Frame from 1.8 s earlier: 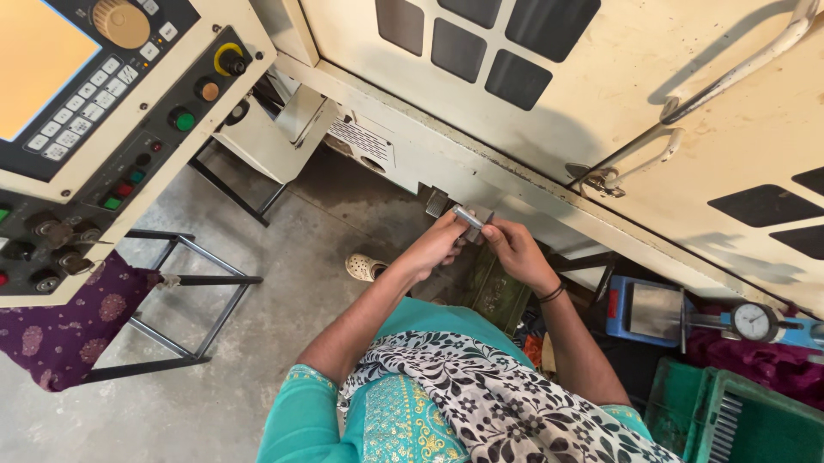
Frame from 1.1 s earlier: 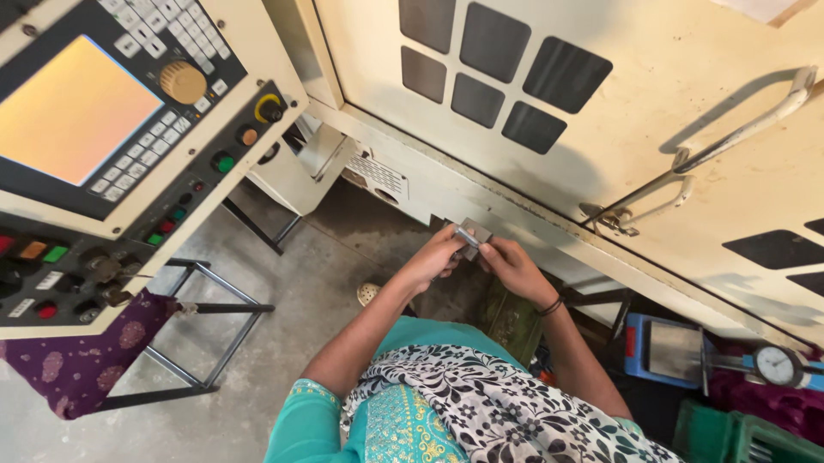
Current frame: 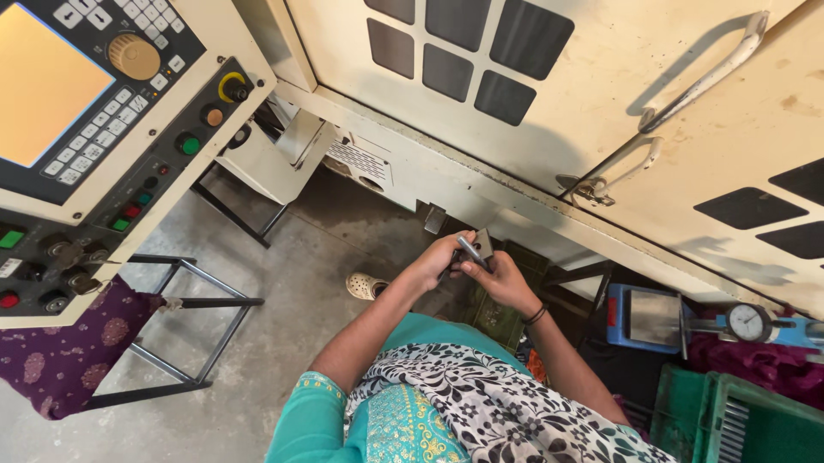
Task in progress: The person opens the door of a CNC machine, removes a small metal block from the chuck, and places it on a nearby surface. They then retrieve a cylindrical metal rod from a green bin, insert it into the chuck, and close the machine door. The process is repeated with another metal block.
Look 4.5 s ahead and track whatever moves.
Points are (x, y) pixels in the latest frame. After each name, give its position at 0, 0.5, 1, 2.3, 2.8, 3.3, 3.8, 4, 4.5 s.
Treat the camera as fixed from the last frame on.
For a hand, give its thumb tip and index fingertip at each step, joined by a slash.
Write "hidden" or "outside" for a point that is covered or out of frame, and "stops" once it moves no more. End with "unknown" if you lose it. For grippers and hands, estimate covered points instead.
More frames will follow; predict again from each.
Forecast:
polished steel rod: (474, 253) (463, 242) (449, 230) (466, 227) (456, 222) (456, 211) (464, 222) (461, 226) (455, 231)
dark steel snap gauge: (479, 244) (468, 232) (456, 219) (469, 216) (461, 211) (462, 201) (455, 228) stops
left hand: (471, 233)/(469, 248) (456, 223)/(458, 235) (447, 205)/(452, 215) (457, 205)/(463, 216) (459, 199)/(456, 216) (452, 186)/(453, 204) (462, 200)/(458, 219) (460, 204)/(458, 223) (458, 205)/(452, 227)
right hand: (463, 266)/(472, 273) (455, 255)/(469, 261) (441, 242)/(466, 254) (458, 239)/(469, 245) (450, 237)/(476, 244) (449, 225)/(478, 233) (457, 235)/(462, 210) (458, 240)/(461, 218) (452, 245)/(454, 229)

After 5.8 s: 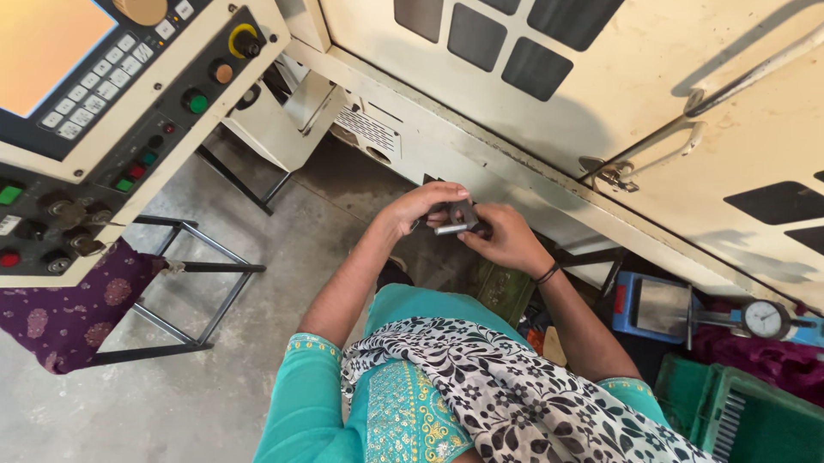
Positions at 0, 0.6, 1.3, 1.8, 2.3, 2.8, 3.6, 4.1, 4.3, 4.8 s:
polished steel rod: (456, 229) (460, 242) (455, 214) (462, 229) (468, 232) (496, 211) (528, 175) (531, 176) (531, 181) (501, 197)
dark steel snap gauge: (463, 213) (467, 227) (461, 199) (454, 201) (463, 193) (454, 193) (448, 206) (437, 210) (440, 215) (457, 234)
silver U-slot snap gauge: hidden hidden hidden hidden (450, 221) (467, 219) (485, 188) (487, 190) (488, 195) (473, 209)
left hand: (464, 192)/(462, 206) (472, 205)/(464, 225) (464, 179)/(459, 197) (459, 178)/(452, 199) (443, 180)/(457, 188) (434, 192)/(456, 194) (437, 193)/(463, 209) (437, 179)/(445, 200) (442, 189)/(452, 194) (458, 200)/(468, 215)
right hand: (463, 237)/(475, 225) (457, 254)/(464, 237) (454, 225)/(475, 222) (455, 237)/(466, 231) (459, 235)/(465, 221) (482, 211)/(487, 213) (507, 181)/(506, 189) (510, 183)/(510, 190) (511, 189)/(510, 195) (494, 210)/(492, 211)

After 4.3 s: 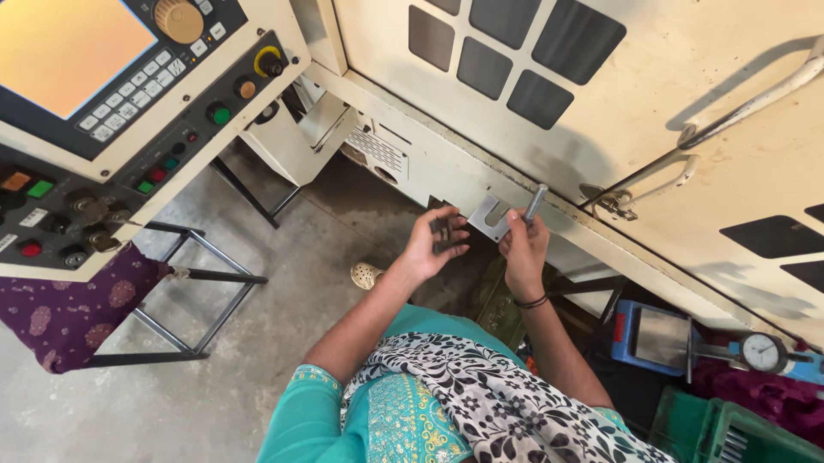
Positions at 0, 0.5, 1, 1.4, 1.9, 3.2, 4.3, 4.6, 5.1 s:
polished steel rod: (533, 206) (503, 220) (479, 222) (466, 209) (478, 233) outside outside outside outside
dark steel snap gauge: (443, 234) (458, 254) (446, 250) (440, 242) (445, 251) (585, 387) (570, 358) (568, 360) (557, 360)
silver U-slot snap gauge: (491, 217) (476, 230) (464, 227) (459, 219) (475, 240) (617, 399) (597, 363) (595, 365) (585, 365)
left hand: (446, 209)/(455, 214) (462, 220)/(470, 236) (455, 211)/(465, 227) (449, 205)/(458, 219) (465, 221)/(476, 227) (636, 377)/(624, 403) (609, 338)/(591, 359) (607, 340)/(593, 362) (604, 344)/(594, 371)
right hand: (513, 213)/(512, 218) (496, 232)/(494, 232) (486, 232)/(486, 222) (478, 222)/(476, 217) (489, 242)/(473, 241) outside outside outside (611, 426)/(612, 425)

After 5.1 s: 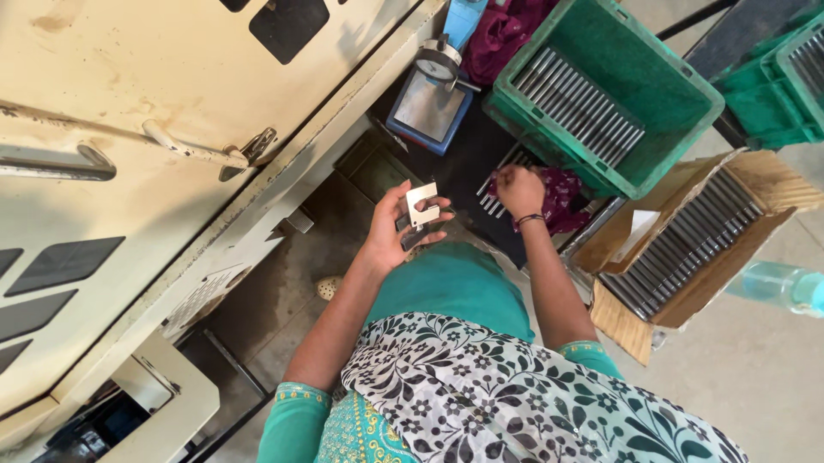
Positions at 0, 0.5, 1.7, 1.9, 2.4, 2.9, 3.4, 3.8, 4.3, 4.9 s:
polished steel rod: (497, 170) (495, 167) (355, 221) (299, 286) outside outside outside outside outside outside
dark steel snap gauge: (412, 233) (405, 233) (321, 292) (309, 363) outside outside outside outside outside outside
silver U-slot snap gauge: (422, 205) (417, 205) (319, 288) (306, 361) outside outside outside outside outside outside
left hand: (404, 182)/(432, 194) (401, 183)/(421, 201) (280, 270)/(305, 277) (267, 360)/(294, 357) outside outside outside outside outside outside
right hand: (496, 169)/(496, 167) (482, 162)/(495, 171) (360, 215)/(350, 224) (287, 275)/(297, 296) outside outside outside outside outside outside

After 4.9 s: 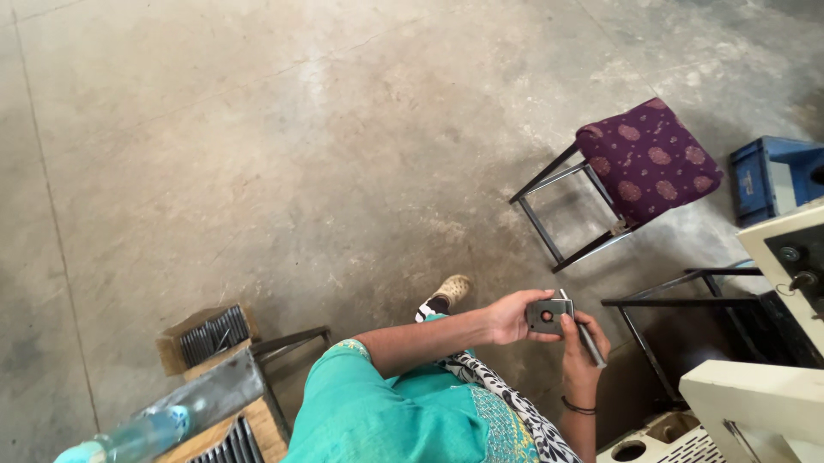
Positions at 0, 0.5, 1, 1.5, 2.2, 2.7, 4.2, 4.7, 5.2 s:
polished steel rod: (582, 329) (636, 340) (666, 337) (642, 359) outside outside outside outside outside
dark steel snap gauge: (546, 316) (603, 322) (641, 319) (616, 332) (570, 417) outside outside outside outside
silver U-slot snap gauge: (550, 316) (607, 321) (644, 319) (620, 333) (575, 420) outside outside outside outside
left hand: (549, 292)/(560, 304) (614, 297)/(616, 314) (662, 299)/(665, 320) (648, 319)/(643, 351) (596, 415)/(592, 446) outside outside outside outside
right hand: (566, 318)/(569, 315) (619, 323)/(622, 323) (654, 315)/(655, 318) (635, 340)/(637, 342) (591, 441)/(589, 451) outside outside outside outside

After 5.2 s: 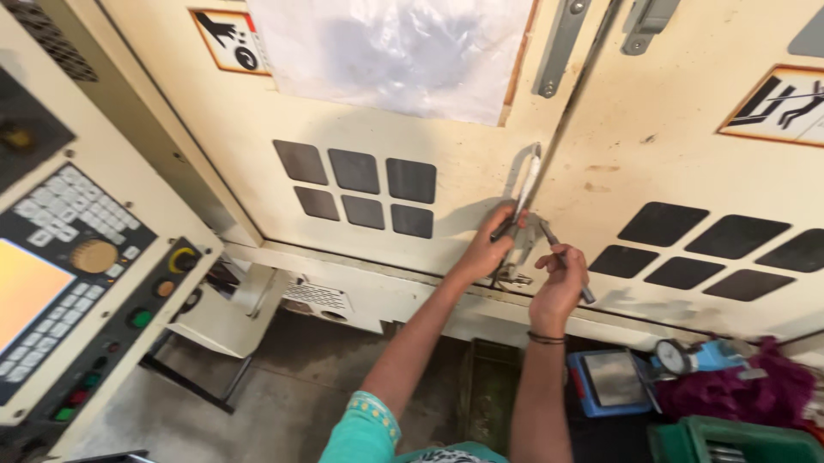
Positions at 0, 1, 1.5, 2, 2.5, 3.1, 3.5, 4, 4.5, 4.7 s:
polished steel rod: (565, 260) (545, 262) (520, 269) (501, 281) (498, 282) (492, 285) (490, 285) stops
right hand: (577, 249)/(561, 247) (532, 233)/(512, 232) (498, 238)/(498, 243) (476, 266)/(482, 257) (478, 270)/(481, 271) (474, 274)/(477, 270) (474, 274)/(476, 272) (473, 272)/(477, 274) stops

